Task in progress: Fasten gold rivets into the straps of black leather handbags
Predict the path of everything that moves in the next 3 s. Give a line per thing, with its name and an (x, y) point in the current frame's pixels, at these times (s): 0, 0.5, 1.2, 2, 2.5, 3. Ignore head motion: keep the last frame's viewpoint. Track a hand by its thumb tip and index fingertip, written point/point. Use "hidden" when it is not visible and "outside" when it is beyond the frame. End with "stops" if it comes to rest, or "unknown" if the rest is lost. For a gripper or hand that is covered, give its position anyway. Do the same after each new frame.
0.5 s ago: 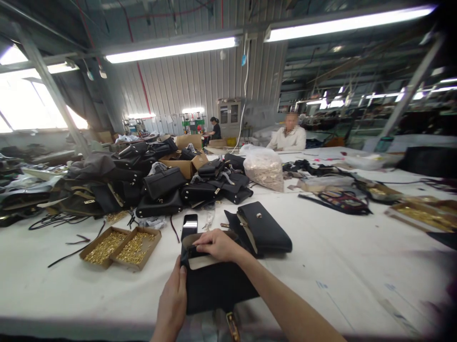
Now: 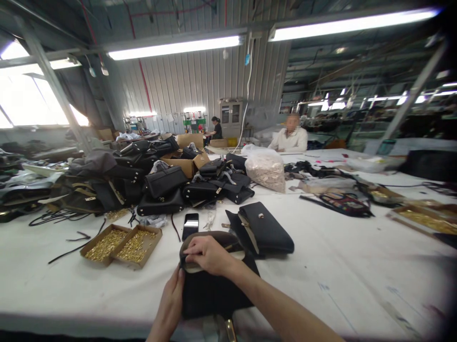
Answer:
left hand: (184, 267)/(190, 260) (184, 266)/(185, 251) (185, 270)/(182, 252) (189, 266)/(190, 248) stops
right hand: (186, 259)/(181, 256) (191, 254)/(185, 250) (190, 254)/(183, 251) (192, 254)/(188, 252) (193, 260)/(186, 251) (193, 259)/(192, 259)

